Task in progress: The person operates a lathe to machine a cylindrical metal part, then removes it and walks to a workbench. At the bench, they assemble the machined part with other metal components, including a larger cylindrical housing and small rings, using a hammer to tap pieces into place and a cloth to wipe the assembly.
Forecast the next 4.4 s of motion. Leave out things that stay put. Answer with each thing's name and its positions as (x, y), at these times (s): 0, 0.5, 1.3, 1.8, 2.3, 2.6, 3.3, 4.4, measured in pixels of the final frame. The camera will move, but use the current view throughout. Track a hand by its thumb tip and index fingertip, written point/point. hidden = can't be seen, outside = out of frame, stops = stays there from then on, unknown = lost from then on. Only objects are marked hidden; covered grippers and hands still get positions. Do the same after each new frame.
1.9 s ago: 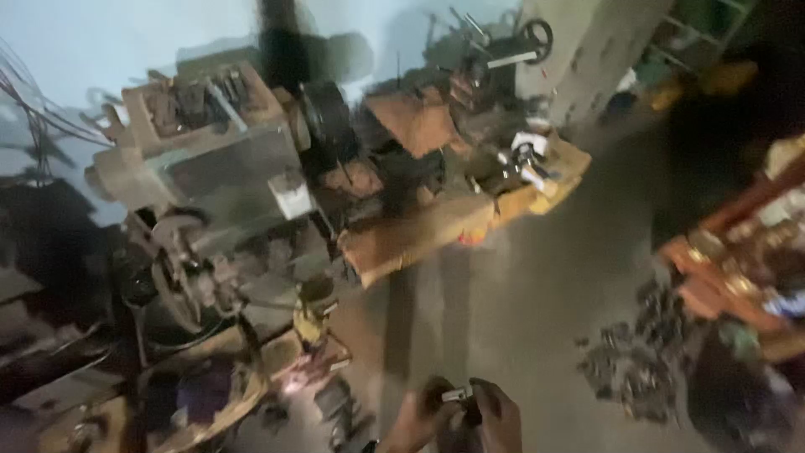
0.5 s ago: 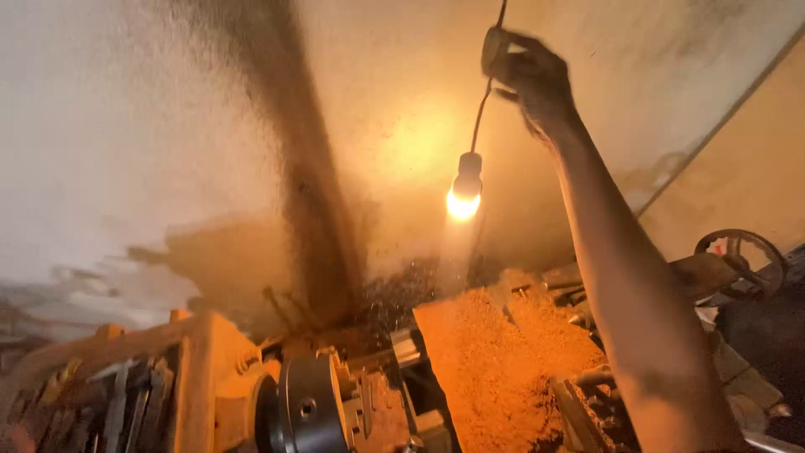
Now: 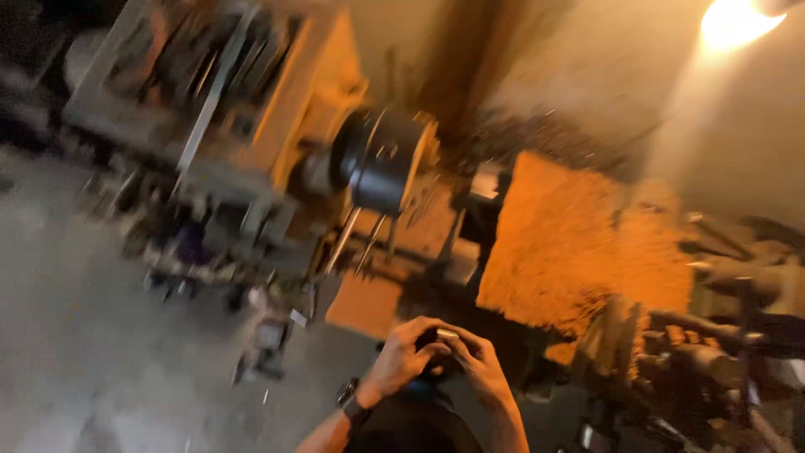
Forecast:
small metal cylinder: (447, 335) (431, 339) (436, 284) (461, 272) (488, 291) (471, 284) (453, 275) (450, 194)
T-handle chuck key: (372, 244) (369, 249) (316, 290) (348, 133) (377, 154) (357, 132) (379, 129) (385, 128)
left hand: (443, 342)/(442, 322) (371, 284)/(372, 291) (316, 311)/(307, 304) (341, 119)/(330, 124) (347, 164)/(352, 114) (278, 160)/(280, 137) (383, 263)/(405, 240) (457, 244)/(480, 243)
right hand: (449, 339)/(438, 330) (436, 343)/(426, 334) (443, 293)/(438, 283) (476, 286)/(468, 271) (498, 305)/(492, 287) (477, 292)/(471, 276) (461, 283)/(454, 272) (453, 195)/(453, 189)

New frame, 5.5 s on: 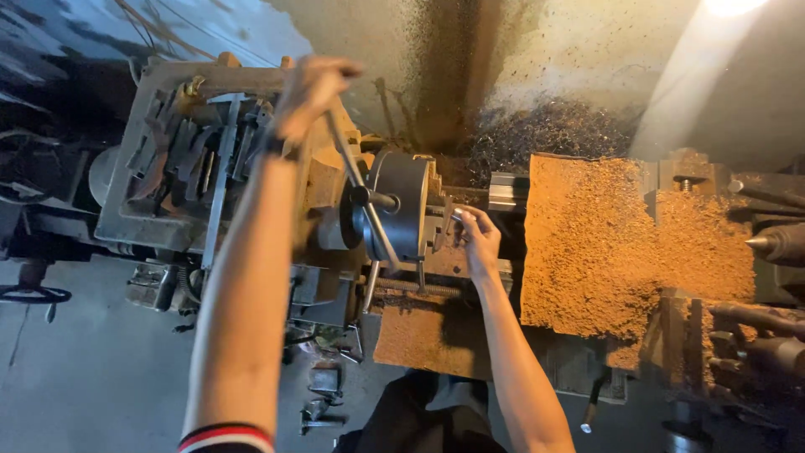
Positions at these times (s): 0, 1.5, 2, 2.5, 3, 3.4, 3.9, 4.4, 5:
small metal cylinder: (458, 215) (440, 208) stops
T-handle chuck key: (361, 196) (349, 189) (362, 188) (367, 195) (397, 177) (379, 325) (402, 265) (400, 278) (400, 278)
left hand: (343, 75)/(360, 69) (362, 265)/(352, 235) (283, 203)/(303, 195) (239, 184)/(264, 176) (419, 197)/(388, 170) (393, 332)/(395, 317) (412, 277)/(405, 276) (354, 333)/(362, 324) (315, 359)/(327, 356)
right hand: (465, 214)/(459, 208) (444, 208)/(439, 205) (446, 203)/(452, 193) (380, 201)/(416, 172) (453, 215)/(457, 197) (458, 342)/(453, 339) (440, 333)/(441, 329) (276, 228)/(278, 222) (202, 136)/(181, 133)

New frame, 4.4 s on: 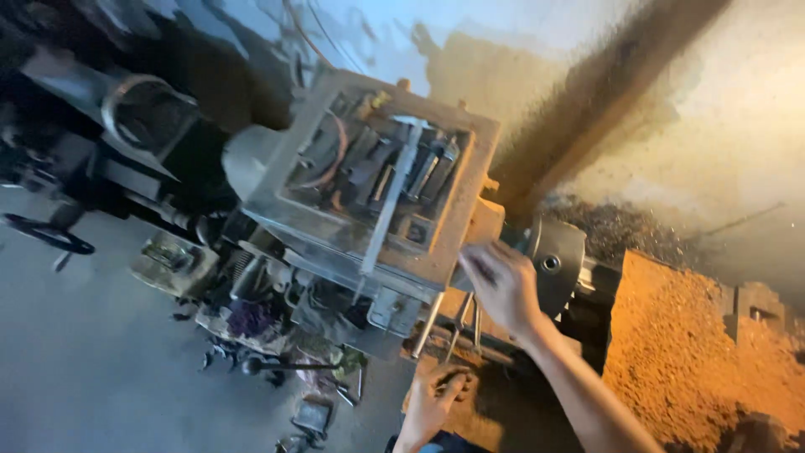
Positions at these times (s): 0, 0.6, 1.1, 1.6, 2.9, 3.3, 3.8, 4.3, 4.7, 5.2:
dark sandpaper strip: (374, 166) (374, 166) (366, 171) (589, 365) (583, 361) (576, 307) (562, 291) stops
small lathe switch lever: (391, 315) (391, 315) (391, 315) (384, 313) (410, 318) stops
left hand: (462, 379)/(468, 370) (390, 394)/(399, 393) (384, 362)/(383, 358) (390, 318)/(375, 331) (575, 396)/(575, 403) (570, 318)/(571, 313) (556, 303)/(556, 298) (561, 304)/(562, 300) stops
right hand: (465, 257)/(466, 252) (376, 147)/(355, 139) (397, 167)/(394, 157) (599, 390)/(595, 369) (591, 370)/(590, 367) (589, 292)/(590, 275) (575, 290)/(571, 278) (570, 291)/(571, 270) (575, 293)/(575, 270) (581, 293)/(579, 280)

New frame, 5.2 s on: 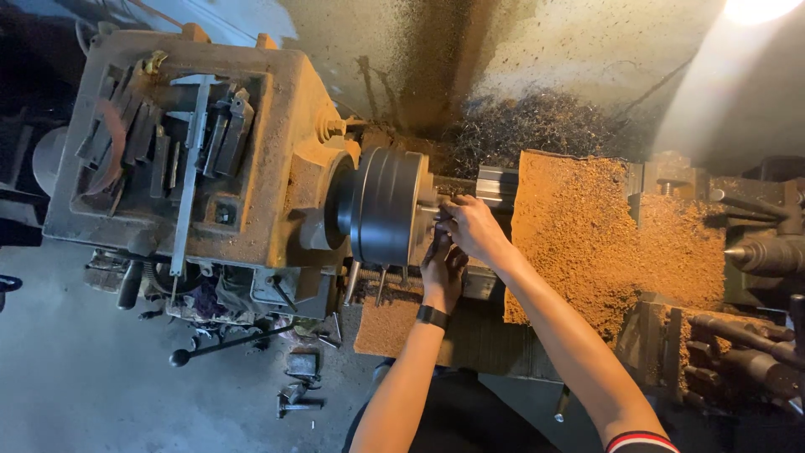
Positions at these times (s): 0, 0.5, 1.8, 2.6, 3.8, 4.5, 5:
T-handle chuck key: (382, 283) (382, 283) (382, 283) (382, 283) (385, 265) (336, 252) (402, 68)
dark sandpaper strip: (439, 226) (440, 227) (454, 326) (426, 302) (456, 367) (443, 324) (478, 347)
left hand: (446, 237)/(447, 232) (445, 239)/(447, 234) (314, 303)/(274, 299) (263, 323)/(270, 312) (391, 271)/(385, 281) (309, 207)/(275, 191) (411, 54)/(392, 63)
right hand: (447, 224)/(444, 212) (449, 225)/(446, 214) (425, 350)/(439, 309) (338, 365)/(372, 310) (415, 354)/(415, 336) (414, 339)/(410, 325) (466, 366)/(464, 351)

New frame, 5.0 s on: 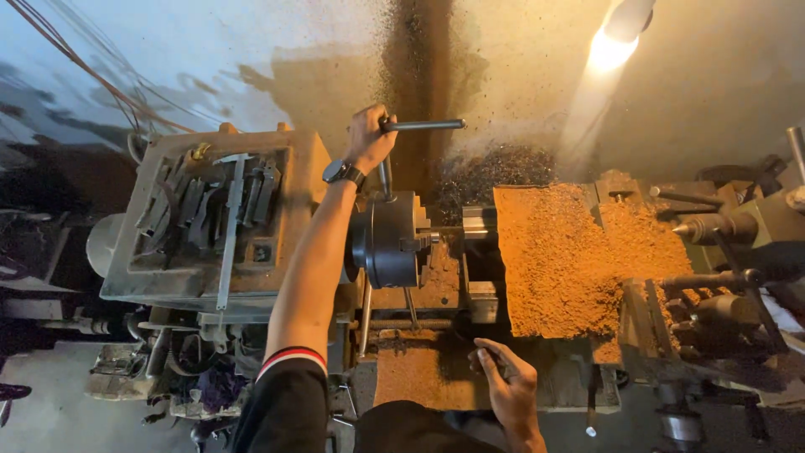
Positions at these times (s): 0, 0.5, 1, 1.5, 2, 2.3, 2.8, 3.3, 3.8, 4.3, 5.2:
small metal cylinder: (434, 237) (434, 237) (434, 237) (435, 242) (456, 250) (439, 241) (433, 238) stops
T-handle chuck key: (389, 128) (385, 140) (389, 221) (385, 214) (387, 212) (387, 211) (390, 210) (396, 214) (381, 227) (416, 319) (390, 311)
dark sandpaper strip: (491, 357) (473, 351) (195, 202) (195, 202) (195, 202) (195, 202) (195, 202) (195, 202) (195, 202) (195, 202) hidden
left hand: (394, 117)/(381, 124) (404, 139)/(374, 136) (395, 229)/(369, 234) (395, 219)/(364, 207) (399, 213)/(374, 212) (399, 214)/(372, 209) (400, 213)/(373, 207) (396, 208)/(370, 202) (392, 230)/(398, 203) (405, 324)/(403, 315) (404, 315)/(395, 311)
right hand: (481, 354)/(477, 341) (467, 356)/(462, 343) (477, 98)/(498, 72) (436, 254)/(436, 242) (466, 245)/(464, 248) (450, 242)/(449, 236) (435, 242)/(438, 234) (464, 215)/(465, 203) (390, 276)/(387, 294) (446, 323)/(450, 317) (430, 369)/(428, 353)

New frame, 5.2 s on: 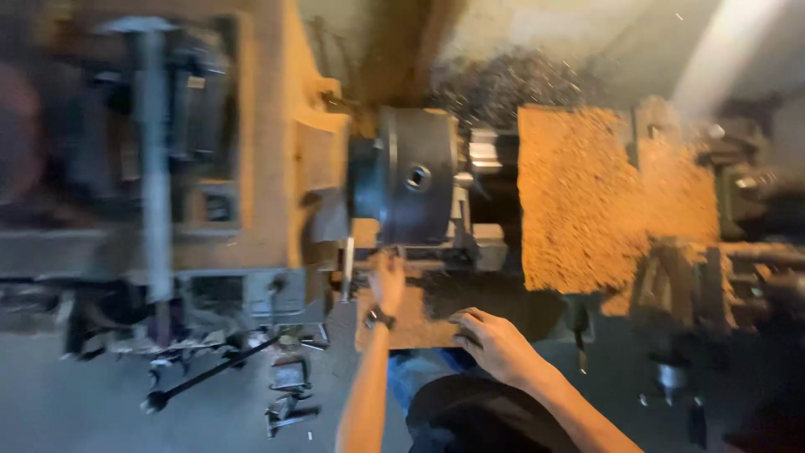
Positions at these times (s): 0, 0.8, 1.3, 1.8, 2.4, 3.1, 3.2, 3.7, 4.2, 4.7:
dark sandpaper strip: hidden (108, 153) (441, 227) (519, 269) (508, 258) (477, 198) (474, 188) (465, 185) stops
small lathe switch lever: (274, 306) (274, 306) (258, 299) (291, 297) stops
left hand: (398, 258)/(386, 252) (334, 372)/(341, 361) (273, 307)/(265, 315) (424, 327)/(417, 324) (495, 288)/(499, 284) (473, 204)/(473, 197) (469, 198)/(470, 189) (465, 196)/(462, 188) stops
right hand: (456, 342)/(452, 321) (139, 114)/(109, 104) (444, 213)/(439, 193) (522, 280)/(516, 266) (523, 278)/(521, 270) (482, 181)/(477, 162) (474, 190)/(470, 154) (468, 187)/(463, 167) (467, 189)/(463, 162) (470, 190)/(466, 169)

